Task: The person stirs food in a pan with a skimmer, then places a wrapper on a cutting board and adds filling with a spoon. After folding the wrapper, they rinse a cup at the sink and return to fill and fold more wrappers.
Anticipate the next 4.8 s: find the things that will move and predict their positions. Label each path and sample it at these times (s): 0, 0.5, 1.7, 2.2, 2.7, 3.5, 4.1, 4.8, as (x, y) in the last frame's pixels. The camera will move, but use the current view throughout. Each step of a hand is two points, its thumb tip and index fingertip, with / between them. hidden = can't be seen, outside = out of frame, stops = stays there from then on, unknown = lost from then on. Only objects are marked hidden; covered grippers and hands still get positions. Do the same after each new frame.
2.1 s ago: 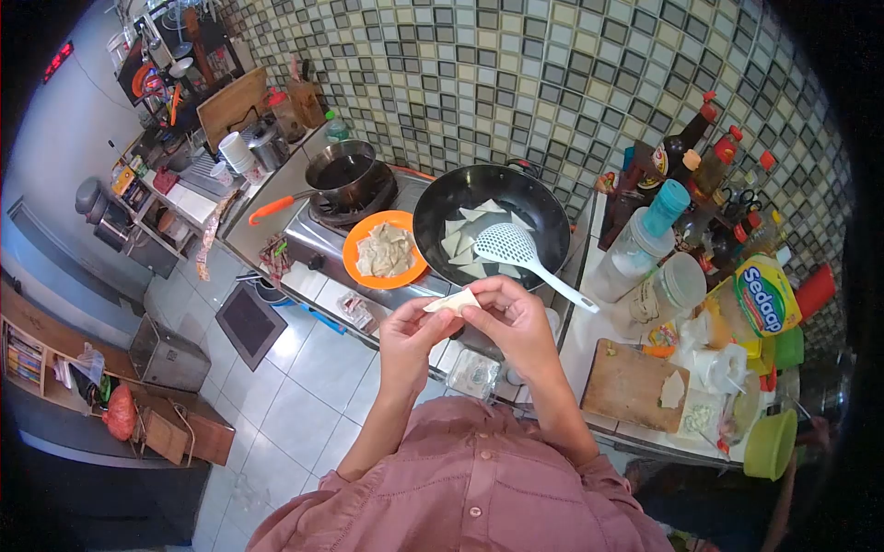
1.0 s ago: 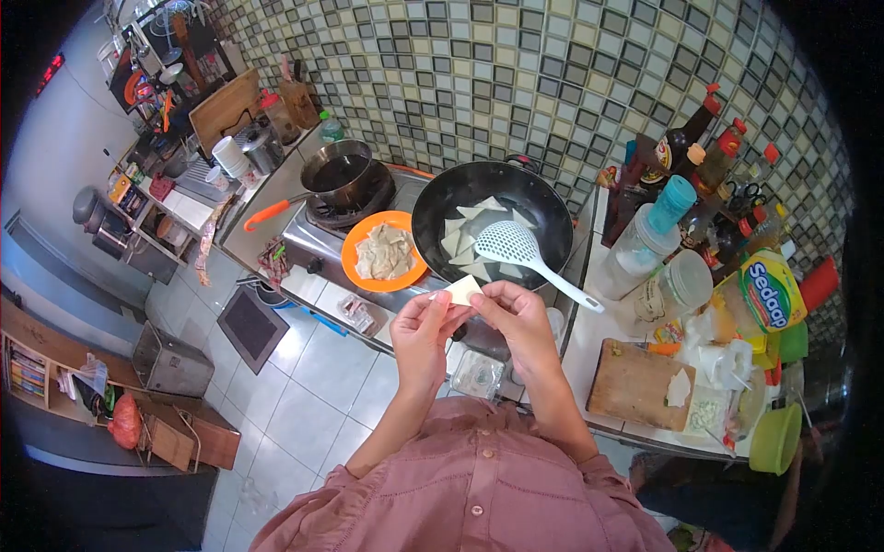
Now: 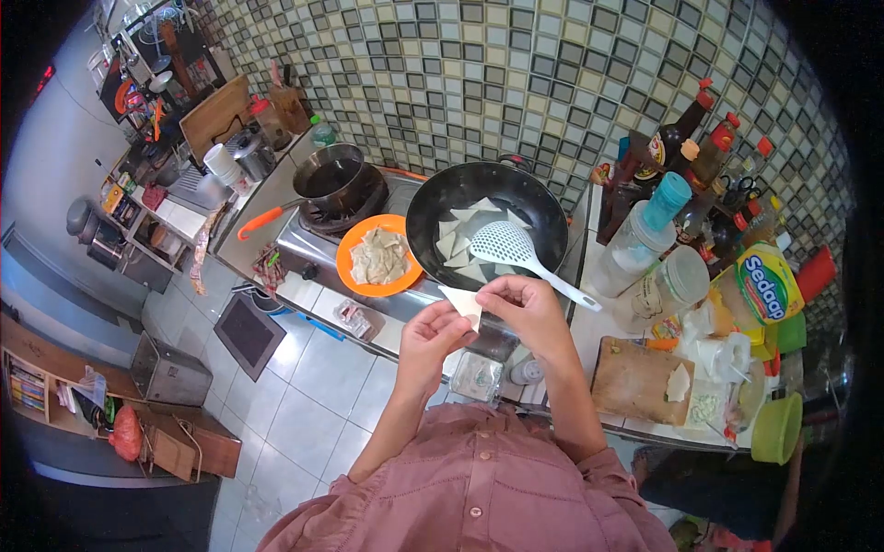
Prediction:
white plastic skimmer: (521, 255) (521, 255) (518, 251) (542, 218) (530, 237) (517, 196) (515, 186) (527, 227)
left hand: (457, 315)/(459, 303) (472, 327)/(469, 311) (403, 351)/(400, 338) (431, 352)/(437, 360) (430, 352)/(434, 361) (432, 354)/(429, 365) (433, 354)/(434, 361) (431, 354)/(436, 359)
right hand: (481, 297)/(479, 298) (481, 301)/(479, 301) (557, 303)/(565, 285) (595, 254)/(592, 248) (575, 253)/(575, 253) (562, 196)/(563, 201) (567, 179)/(567, 179) (580, 207)/(581, 216)

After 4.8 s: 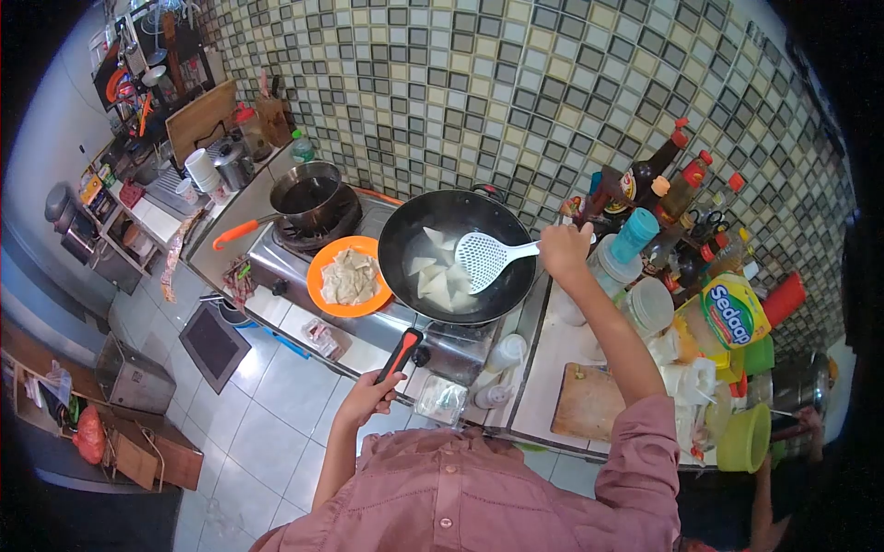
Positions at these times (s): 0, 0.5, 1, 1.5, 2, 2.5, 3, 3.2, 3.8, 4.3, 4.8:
white plastic skimmer: (497, 257) (495, 226) (467, 221) (493, 243) (513, 221) (505, 230) (513, 226) (519, 241) (514, 225) (468, 238) (477, 246)
right hand: (550, 239)/(550, 248) (535, 220)/(536, 222) (523, 220)/(521, 217) (540, 233)/(541, 234) (549, 223)/(550, 223) (547, 229)/(547, 229) (553, 223)/(554, 222) (556, 231)/(558, 232) (543, 235)/(546, 232) (507, 278)/(504, 264) (510, 294)/(522, 295)

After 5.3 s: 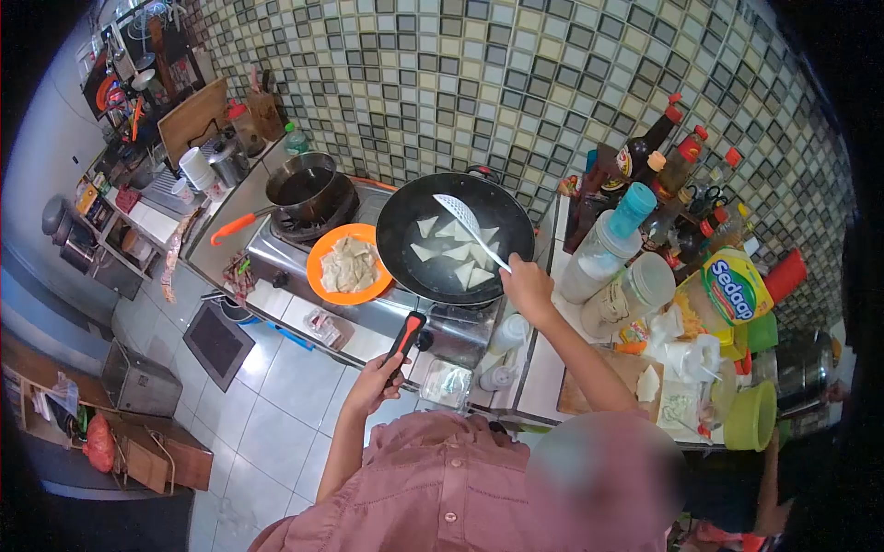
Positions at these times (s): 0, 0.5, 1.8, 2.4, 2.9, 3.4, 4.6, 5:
white plastic skimmer: (470, 228) (467, 238) (462, 246) stops
small printed plastic cup: (181, 190) (181, 190) (181, 190) (179, 188) (180, 189) (143, 184) (472, 269) (490, 274)
left hand: (401, 355)/(406, 365) (355, 376)/(372, 381) (188, 389)/(193, 403) (167, 377)/(175, 379) (154, 367)/(161, 367) (164, 380)/(171, 381) (299, 412)/(308, 416) (330, 433)/(339, 436)
right hand: (502, 271)/(515, 269) (504, 281)/(520, 271) (167, 358)/(172, 352) (175, 199)/(192, 181) (171, 194)/(182, 180) (134, 193)/(143, 176) (455, 272)/(474, 250) (473, 276)/(496, 256)

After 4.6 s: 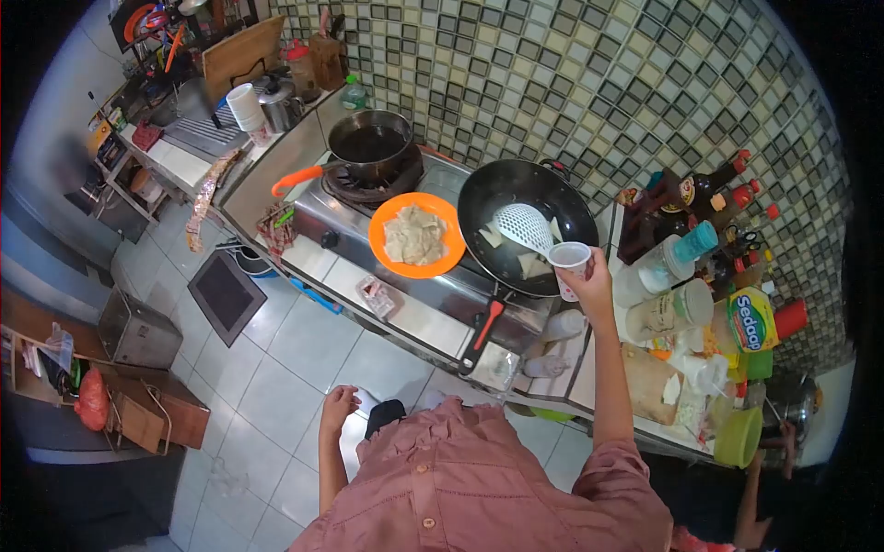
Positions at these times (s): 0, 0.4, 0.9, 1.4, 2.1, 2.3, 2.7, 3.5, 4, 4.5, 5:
small printed plastic cup: (569, 268) (578, 273) (582, 274) (574, 253) (304, 138) (221, 137) (201, 133) (222, 137) stops
left hand: (350, 388)/(357, 391) (383, 411)/(389, 414) (375, 414)/(381, 415) (372, 413)/(379, 415) (295, 387)/(303, 390) (259, 385)/(267, 388) (228, 403)/(235, 407) (224, 388)/(230, 393) (235, 357)/(239, 368) (245, 354)/(247, 363) (226, 366)/(232, 374)
right hand: (558, 269)/(576, 251) (566, 273)/(585, 258) (568, 271)/(589, 255) (569, 266)/(585, 242) (285, 150)/(302, 98) (206, 153)/(217, 109) (190, 144)/(200, 117) (200, 143)/(210, 115) (217, 293)/(222, 291) (311, 298)/(317, 304) (282, 285)/(286, 284)

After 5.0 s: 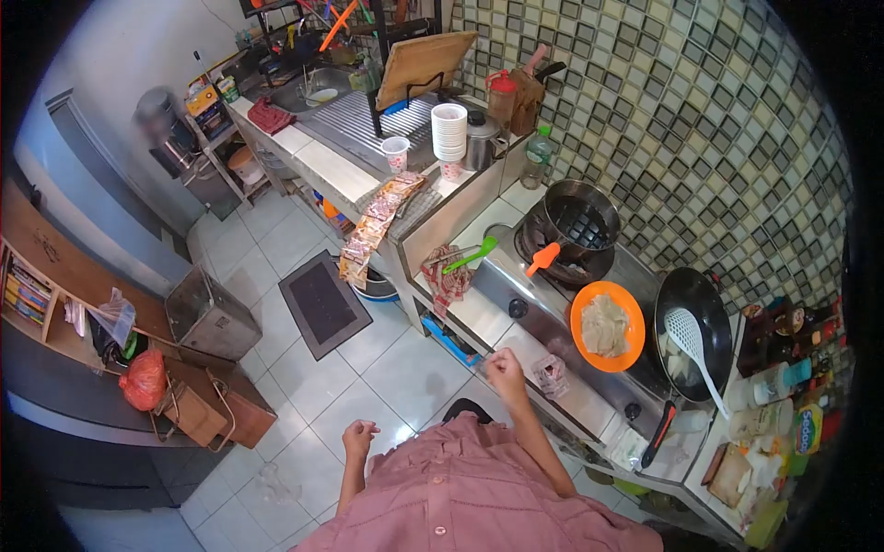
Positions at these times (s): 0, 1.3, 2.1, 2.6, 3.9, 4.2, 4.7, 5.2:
left hand: (369, 420)/(374, 429) (535, 357)/(535, 359) (584, 333)/(586, 322) (587, 329)/(592, 321) (588, 321)/(592, 314) (582, 317)/(585, 313) (577, 315)/(578, 310) (581, 322)/(584, 315)
right hand: (487, 361)/(492, 361) (592, 364)/(582, 371) (588, 348)/(593, 345) (590, 340)/(599, 340) (598, 330)/(607, 330) (610, 309)/(616, 308) (597, 306)/(599, 306) (622, 355)/(628, 352)

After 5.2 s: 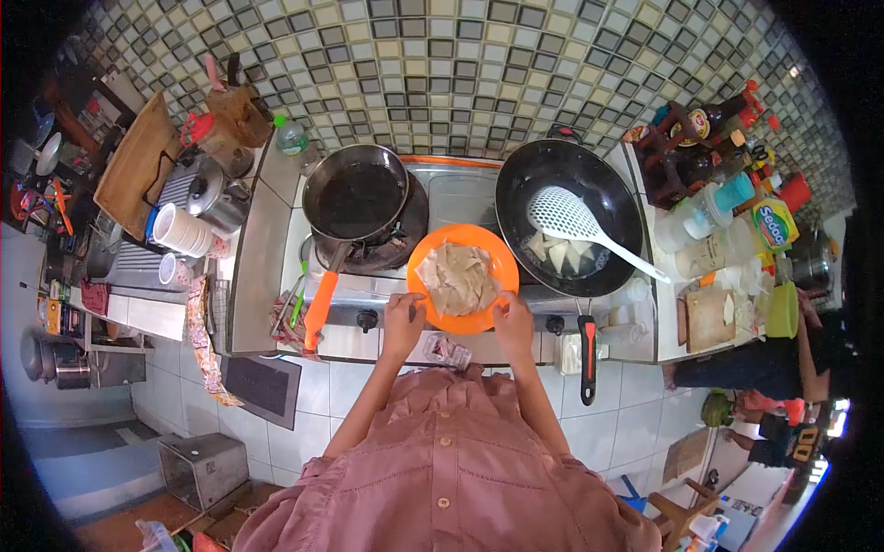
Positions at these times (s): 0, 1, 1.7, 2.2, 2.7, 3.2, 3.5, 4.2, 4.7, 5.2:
left hand: (423, 308)/(421, 298) (424, 317)/(422, 308) (420, 317)/(419, 308) (414, 317)/(413, 308) (412, 310)/(411, 300) (427, 298)/(429, 286) (423, 302)/(424, 291) (439, 315)/(439, 304) (417, 329)/(417, 313) (392, 333)/(393, 322)
right hand: (493, 305)/(500, 294) (489, 301)/(498, 294) (480, 287)/(485, 284) (438, 269)/(434, 257) (436, 261)/(431, 248) (503, 295)/(504, 281) (491, 299)/(494, 293) (464, 306)/(475, 286) (469, 318)/(477, 303) (623, 311)/(637, 286)

